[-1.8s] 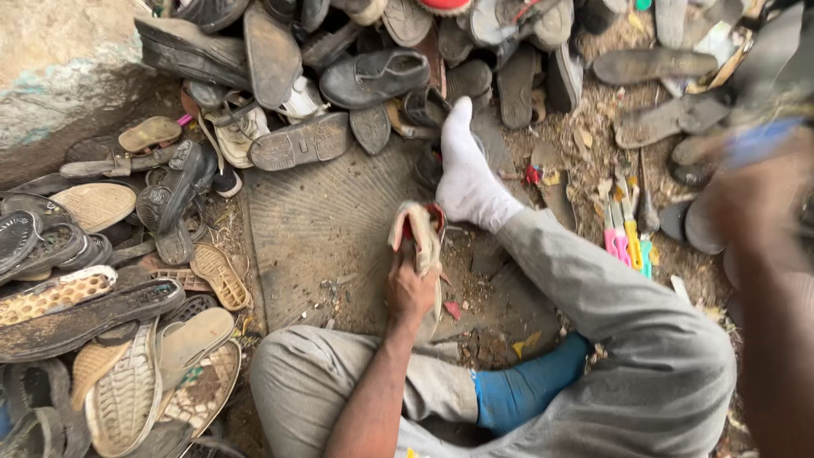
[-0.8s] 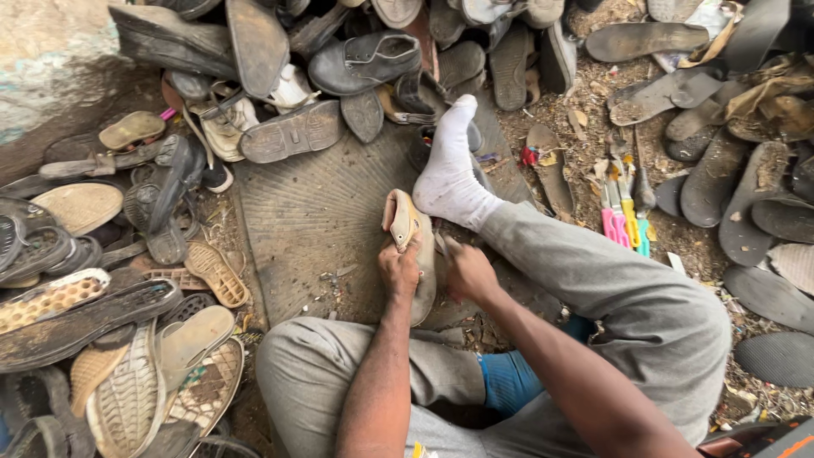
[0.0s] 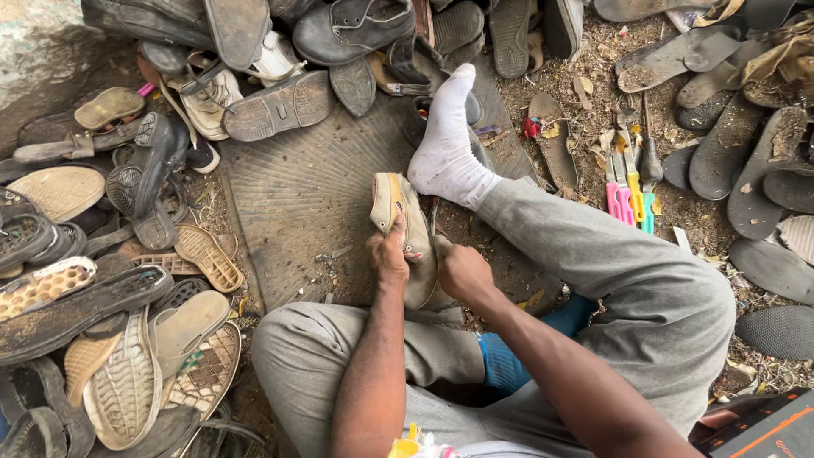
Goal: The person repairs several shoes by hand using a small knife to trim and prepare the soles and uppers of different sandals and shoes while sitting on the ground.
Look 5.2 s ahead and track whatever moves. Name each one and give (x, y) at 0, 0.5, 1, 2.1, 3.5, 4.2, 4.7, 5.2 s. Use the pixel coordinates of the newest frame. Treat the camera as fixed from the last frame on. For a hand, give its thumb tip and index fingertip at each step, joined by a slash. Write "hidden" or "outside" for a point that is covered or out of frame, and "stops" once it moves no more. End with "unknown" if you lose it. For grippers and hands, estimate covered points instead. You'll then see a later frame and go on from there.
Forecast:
blue-handled knife: (435, 233) (445, 285) (461, 332) (479, 293) (493, 263) (468, 270) (469, 248) (454, 240)
beige shoe with red lining: (406, 237) (402, 235) (407, 240) (371, 198) (376, 191) (353, 226) (358, 230) (356, 232)
worn sole with red heel trim: hidden (435, 244) (435, 244) (406, 223) hidden hidden hidden hidden
left hand: (398, 219)/(402, 216) (384, 208)/(395, 206) (388, 193)/(366, 171) (357, 209)/(355, 214) (427, 220)/(453, 153) (421, 212)/(412, 221) (427, 234)/(416, 234) (418, 236)/(411, 235)
right hand: (444, 255)/(438, 243) (449, 301)/(444, 281) (473, 347)/(466, 329) (476, 304)/(479, 298) (499, 280)/(495, 281) (480, 292)/(477, 285) (481, 262)/(476, 248) (460, 248)/(453, 247)

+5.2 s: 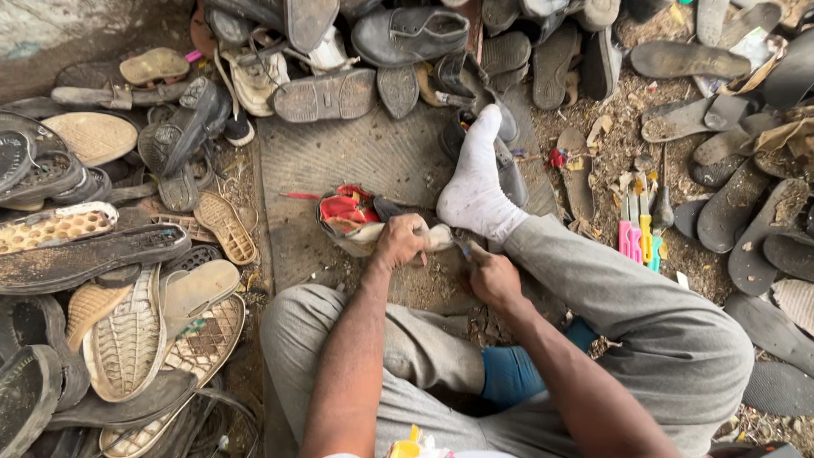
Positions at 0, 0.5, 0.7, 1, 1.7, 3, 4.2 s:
blue-handled knife: (466, 251) (439, 278) (421, 252) (407, 252) (435, 273) (451, 252) (449, 307)
beige shoe with red lining: (375, 228) (372, 223) (374, 220) (368, 214) (388, 226) (399, 259) (379, 237)
left hand: (432, 242)/(425, 239) (419, 217)/(417, 220) (408, 209)/(410, 212) (383, 195)/(390, 190) (406, 221)/(392, 215) (409, 229)/(398, 225) (352, 207)/(369, 216)
right hand: (471, 259)/(464, 257) (444, 284)/(442, 269) (427, 266)/(424, 256) (409, 270)/(403, 272) (442, 286)/(442, 273) (457, 261)/(457, 250) (447, 311)/(444, 298)

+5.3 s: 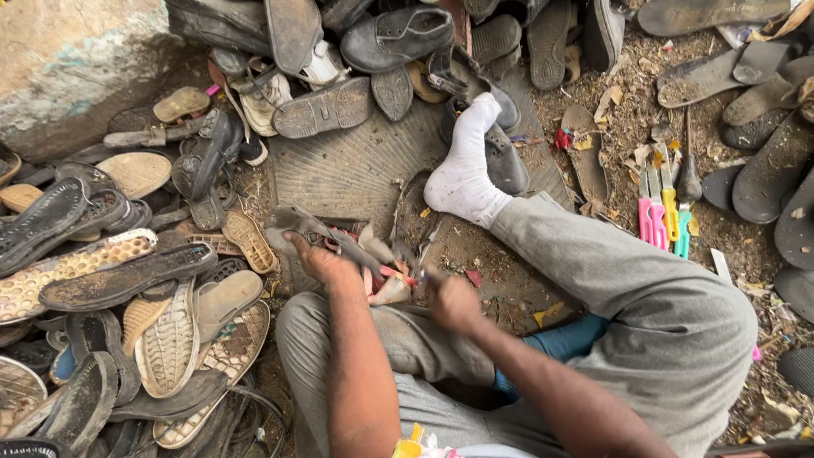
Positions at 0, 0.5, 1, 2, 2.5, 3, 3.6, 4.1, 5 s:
blue-handled knife: (422, 276) (440, 299) (460, 286) (489, 229) (528, 134) (540, 70) (413, 175) (451, 221) (453, 259)
beige shoe with red lining: (346, 252) (229, 185) hidden hidden hidden hidden hidden hidden hidden
black leather shoe: (499, 155) (499, 155) (499, 155) (499, 155) (497, 144) (498, 122) (393, 228) (395, 221) (402, 233)
left hand: (286, 237)/(307, 223) (176, 196)/(205, 209) (500, 219)/(489, 175) (390, 236)/(374, 238) (406, 228)/(390, 220) (415, 215)/(405, 213) (380, 234)/(370, 214) (389, 225)/(384, 239) (393, 250)/(393, 255)
right hand: (432, 284)/(430, 278) (452, 318)/(451, 298) (468, 302)/(467, 284) (492, 251)/(492, 231) (506, 165)/(524, 158) (536, 110)/(544, 101) (433, 197)/(424, 174) (450, 232)/(445, 253) (461, 278)/(465, 266)

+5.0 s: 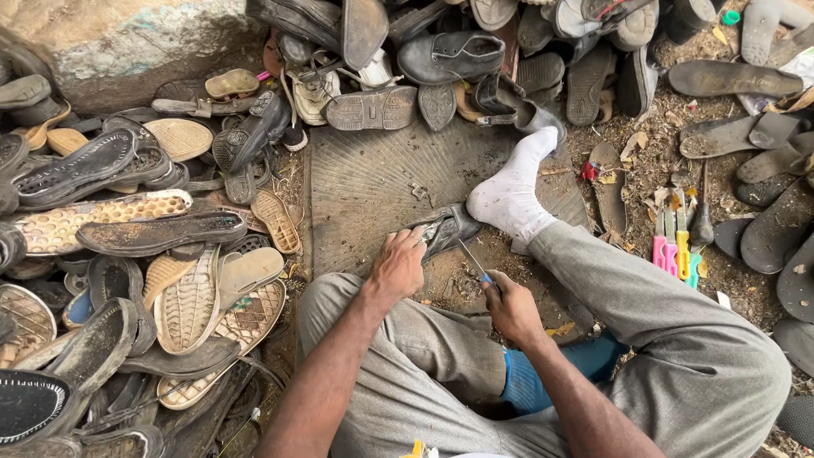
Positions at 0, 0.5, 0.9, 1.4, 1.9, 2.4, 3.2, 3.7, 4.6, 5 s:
blue-handled knife: (478, 267) (439, 252) (450, 280) (443, 287) (431, 309) (465, 293) (487, 319) (493, 332) (487, 307) (488, 298)
black leather shoe: (439, 233) (437, 229) (438, 231) (445, 237) (442, 239) (452, 238) (473, 235) (488, 244) (499, 256) (506, 265)
silver and red foil wrapper: (426, 233) (419, 232) (419, 239) (415, 245) (417, 245) (439, 249) (488, 249) (504, 253) (494, 268) (528, 166)
left hand: (420, 253)/(419, 258) (427, 249)/(419, 260) (432, 249)/(425, 258) (420, 250)/(419, 253) (429, 250)/(424, 249) (449, 259)/(444, 255) (490, 259)/(495, 262) (506, 248)/(509, 251) (502, 262)/(508, 254) (537, 160)/(529, 185)
right hand: (484, 286)/(488, 275) (452, 267)/(456, 270) (464, 299)/(463, 294) (455, 310)/(455, 305) (437, 322)/(435, 319) (478, 304)/(477, 313) (484, 328)/(488, 320) (483, 333)/(482, 331) (485, 316)/(478, 325) (485, 311)/(484, 321)

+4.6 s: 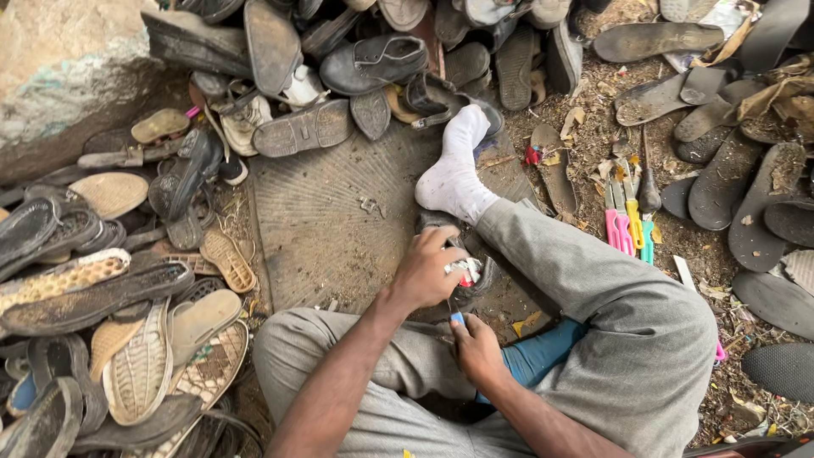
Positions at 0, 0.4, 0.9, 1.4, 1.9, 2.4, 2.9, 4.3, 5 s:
blue-handled knife: (454, 312) (454, 303) (453, 311) (451, 287) (444, 270) (431, 267) (443, 256) (459, 256) (428, 294)
black leather shoe: (455, 261) (466, 267) (457, 259) (399, 275) (392, 276) (399, 263) (418, 255) (409, 208) (402, 208)
silver and red foil wrapper: (463, 268) (480, 163) (625, 179) stops
left hand: (459, 267)/(464, 258) (474, 161)/(471, 187) (443, 271)/(440, 265) (440, 262)/(428, 264) (428, 250)/(421, 254) (409, 221)/(405, 230) (435, 248)/(420, 248) (432, 203)/(402, 212) (411, 222)/(404, 217)
right hand: (453, 322)/(448, 332) (452, 317)/(452, 328) (449, 318)/(448, 327) (451, 288)/(454, 289) (434, 269)/(439, 270) (428, 271)/(433, 275) (440, 256)/(442, 257) (458, 264)/(462, 269) (437, 308)/(441, 307)

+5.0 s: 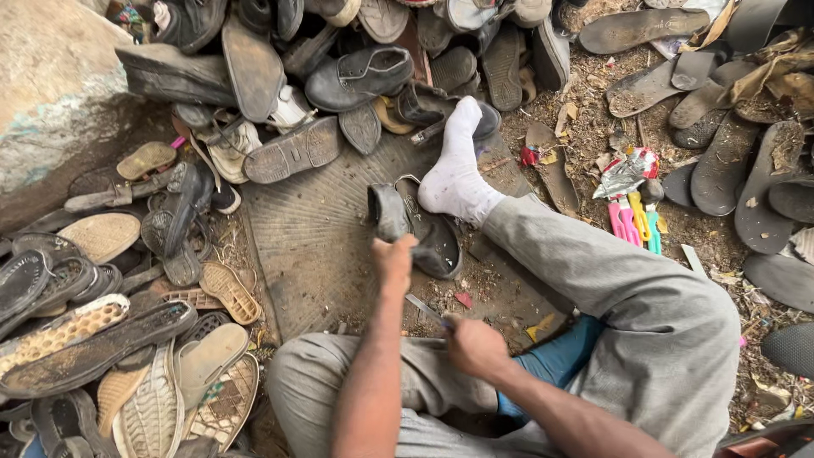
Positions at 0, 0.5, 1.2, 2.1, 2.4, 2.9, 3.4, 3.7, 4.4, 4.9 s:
blue-handled knife: (435, 316) (510, 234) (405, 220) (440, 277) (416, 267) (465, 311) (453, 259) (438, 240) (368, 245) (465, 212)
black leather shoe: (401, 229) (400, 229) (403, 257) (395, 270) (388, 276) (300, 293) (399, 294) (401, 296) (371, 244) (451, 257)
black rubber sole: (430, 226) (430, 226) (430, 226) (430, 226) (430, 226) (430, 226) (426, 238) (431, 237) (428, 244) (433, 215)
left hand: (411, 243)/(403, 238) (421, 237)/(421, 194) (402, 235)/(390, 235) (385, 240)/(385, 250) (386, 257)/(385, 262) (279, 271)/(279, 276) (409, 280)/(389, 260) (406, 279)/(397, 278) (351, 256)/(352, 261) (379, 260)/(393, 254)
right hand: (446, 329)/(449, 327) (519, 250)/(514, 237) (411, 227)/(407, 223) (458, 292)/(444, 270) (433, 277)/(436, 281) (489, 339)/(472, 305) (445, 276)/(463, 260) (447, 256)/(452, 259) (372, 267)/(381, 257) (446, 246)/(443, 228)

